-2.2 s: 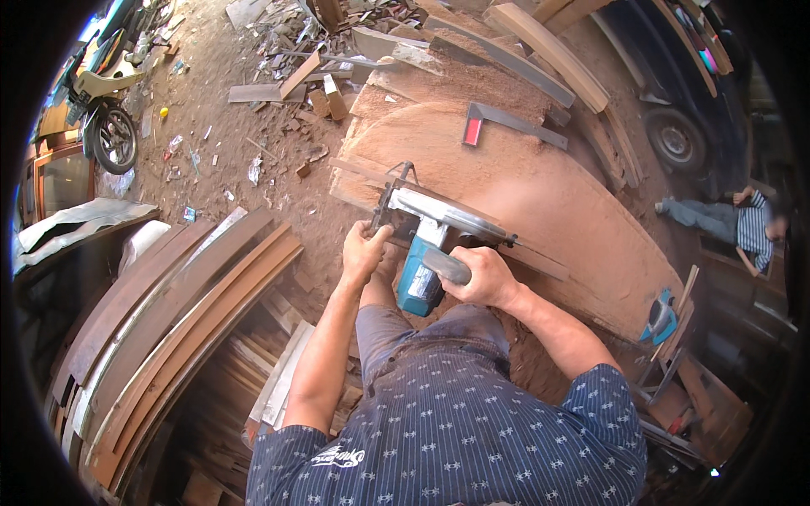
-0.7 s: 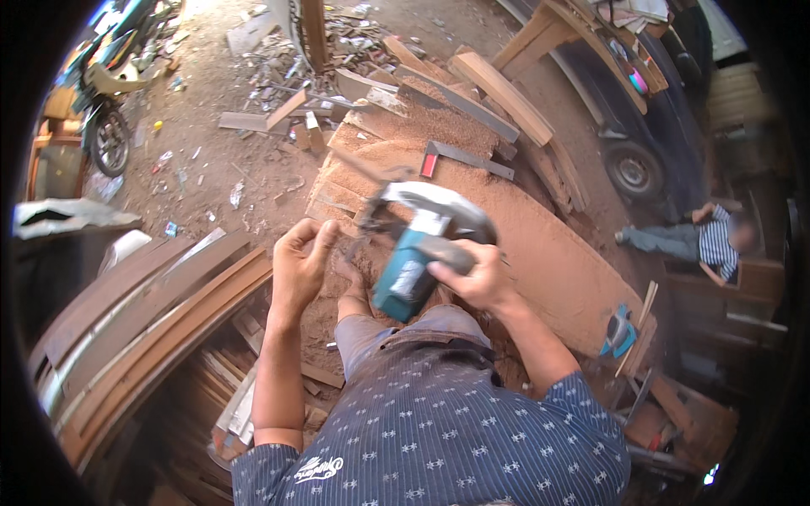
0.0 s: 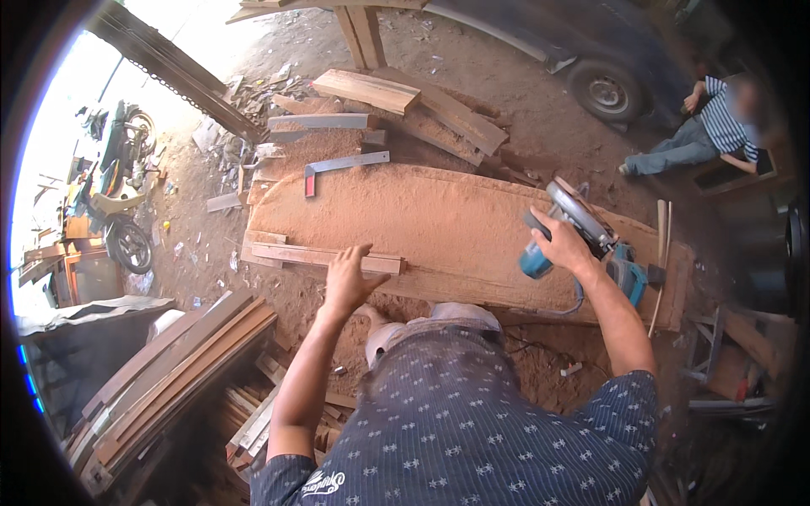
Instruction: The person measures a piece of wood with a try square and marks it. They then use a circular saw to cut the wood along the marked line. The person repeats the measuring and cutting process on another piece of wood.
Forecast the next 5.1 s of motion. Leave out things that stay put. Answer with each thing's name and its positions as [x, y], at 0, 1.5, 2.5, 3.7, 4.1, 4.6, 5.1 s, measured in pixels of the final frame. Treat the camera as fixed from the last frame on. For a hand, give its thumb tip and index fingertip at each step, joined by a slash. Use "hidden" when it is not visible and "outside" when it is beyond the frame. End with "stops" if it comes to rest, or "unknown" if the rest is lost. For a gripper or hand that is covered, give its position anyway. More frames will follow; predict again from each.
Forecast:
teal circular saw: [563, 230] [541, 236] [454, 216] [460, 214] [459, 211] [457, 215] [465, 204]
left hand: [385, 277]/[368, 244] [379, 274]/[379, 252] [430, 259]/[438, 277] [456, 227]/[462, 239] [457, 229]/[462, 242] [395, 297]/[406, 303] [356, 330]/[367, 330]
right hand: [536, 233]/[533, 209] [517, 271]/[515, 272] [468, 274]/[467, 265] [466, 255]/[473, 243] [467, 247]/[474, 251] [460, 288]/[464, 279] [480, 241]/[480, 241]

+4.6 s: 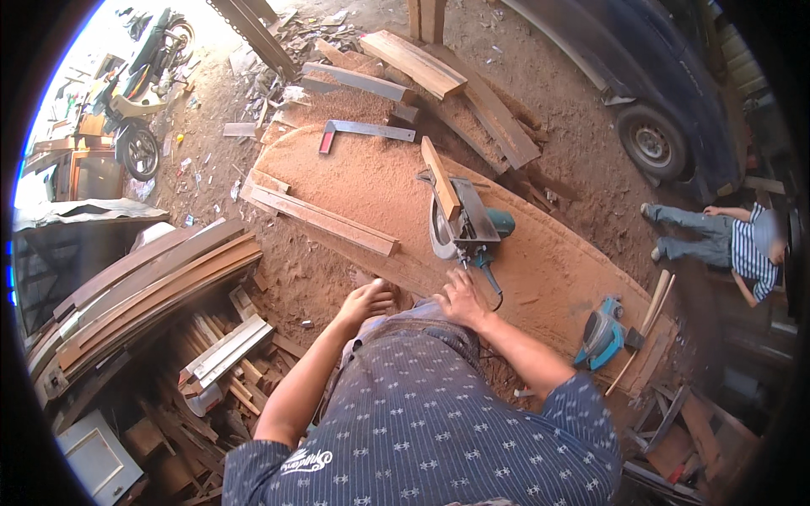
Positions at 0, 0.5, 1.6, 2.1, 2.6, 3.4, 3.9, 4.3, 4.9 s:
teal circular saw: [463, 218] [475, 210] [436, 303] [416, 279] [405, 276] [353, 252] [314, 237] [278, 221] [248, 207]
left hand: [377, 281]/[386, 288] [330, 300]/[341, 301] [411, 277]/[405, 274] [393, 262]/[389, 261] [387, 260]/[382, 260] [348, 242]/[347, 243] [316, 232]/[317, 233] [282, 220]/[284, 220] [254, 207]/[259, 210]
right hand: [443, 290]/[449, 282] [477, 250]/[477, 250] [448, 341]/[452, 323] [422, 309]/[432, 296] [415, 304]/[424, 294] [366, 282]/[375, 273] [324, 264]/[335, 257] [285, 248]/[295, 241] [250, 229]/[261, 223]

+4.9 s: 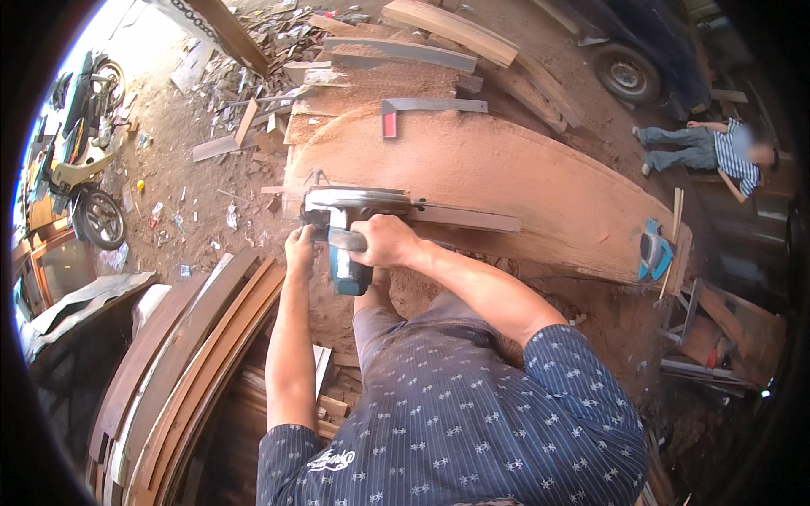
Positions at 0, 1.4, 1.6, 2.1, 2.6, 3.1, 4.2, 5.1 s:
teal circular saw: [352, 225] [610, 223] [642, 215] [615, 233] [634, 236] stops
light wooden board: [428, 214] [428, 214] [431, 217] [516, 217] [518, 244] [428, 196] [414, 200] [414, 200]
left hand: [310, 225]/[314, 228] [491, 244]/[486, 209] [487, 221]/[492, 202] [513, 240]/[504, 194] [543, 286]/[526, 226] [380, 286]/[351, 282] [435, 271]/[418, 266] [545, 226]/[525, 235]
right hand: [352, 253]/[360, 241] [634, 226]/[611, 212] [643, 208]/[637, 190] [573, 244]/[574, 244] [534, 245]/[541, 207] [484, 217]/[480, 193] [583, 241]/[585, 242] [601, 264]/[595, 251]

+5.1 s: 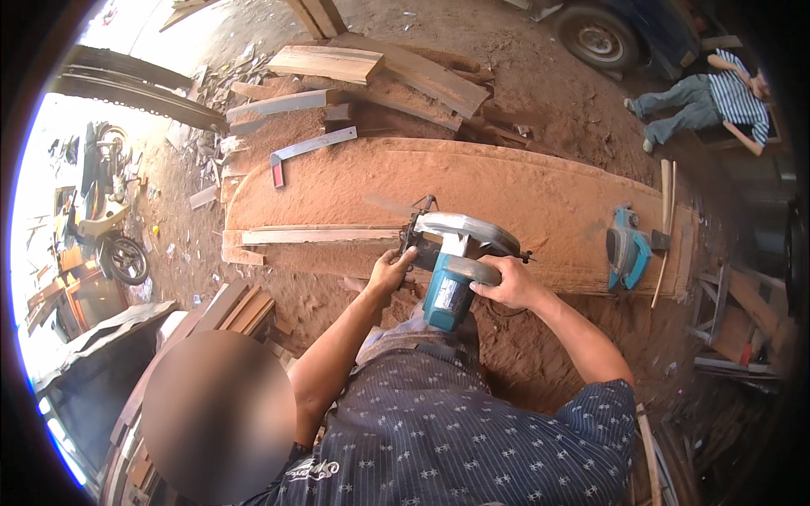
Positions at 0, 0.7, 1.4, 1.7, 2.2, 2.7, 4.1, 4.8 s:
teal circular saw: [456, 257] [434, 258] [427, 259] [413, 258] [372, 257] [336, 255] [269, 257] [248, 254]
left hand: [415, 248]/[410, 257] [405, 259]/[400, 265] [397, 259]/[391, 256] [382, 260]/[374, 255] [347, 259]/[345, 257] [326, 259]/[324, 254] [277, 260]/[277, 255] [253, 261]/[256, 258]
right hand: [474, 289]/[474, 272] [466, 289]/[460, 271] [458, 289]/[452, 273] [442, 290]/[434, 273] [399, 289]/[393, 271] [369, 285]/[364, 270] [299, 289]/[296, 274] [268, 286]/[266, 273]

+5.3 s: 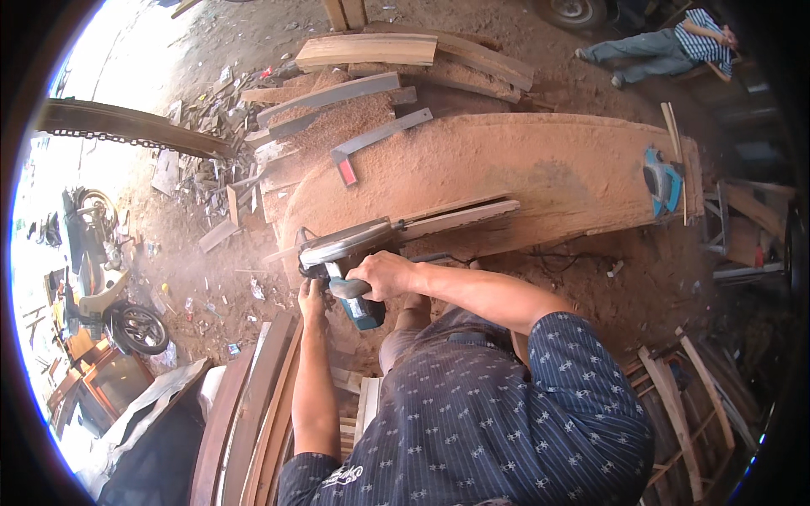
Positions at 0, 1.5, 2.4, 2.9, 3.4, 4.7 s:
teal circular saw: [347, 263] [619, 158] [607, 154] stops
light wooden board: [424, 228] [434, 243] [434, 286] [457, 276] [449, 269] [466, 266]
thin wooden slat: hidden [418, 195] [417, 196] [449, 197] [217, 177] [217, 177]
left hand: [318, 279]/[318, 276] [449, 242]/[447, 241] [437, 312]/[442, 300] [476, 296]/[480, 288] [453, 293]/[457, 280] [508, 281]/[484, 281]
right hand: [366, 295]/[355, 283] [582, 173]/[579, 167] [460, 195]/[449, 171] [480, 205]/[484, 201] [311, 167]/[308, 176] [490, 258]/[490, 260]

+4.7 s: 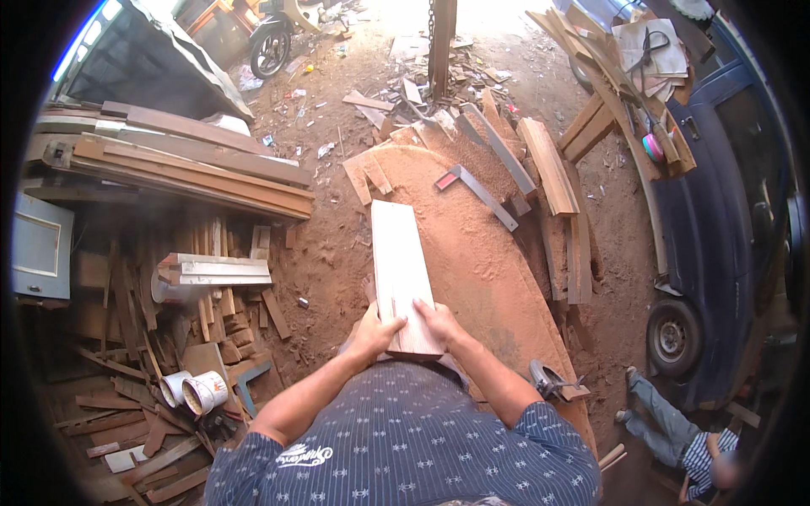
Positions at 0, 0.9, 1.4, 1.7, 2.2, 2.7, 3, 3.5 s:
light wooden board: [404, 276] [564, 161] stops
gray-edged wooden board: [500, 149] [500, 149] [500, 142] [497, 163] [425, 224] [398, 234] [404, 246] [404, 246]
left hand: [402, 319]/[395, 304] [310, 358]/[300, 358] [311, 350]/[302, 347] [312, 377]/[305, 378] [324, 324]/[316, 322] [306, 306]/[300, 305] [305, 271]/[301, 271] [320, 243]/[318, 241]
right hand: [416, 299]/[413, 307] [566, 175]/[575, 185] [510, 172]/[521, 164] [513, 185]/[512, 186] [442, 282]/[459, 263] [420, 290]/[434, 268] [447, 287]/[455, 287] [506, 377]/[507, 376]

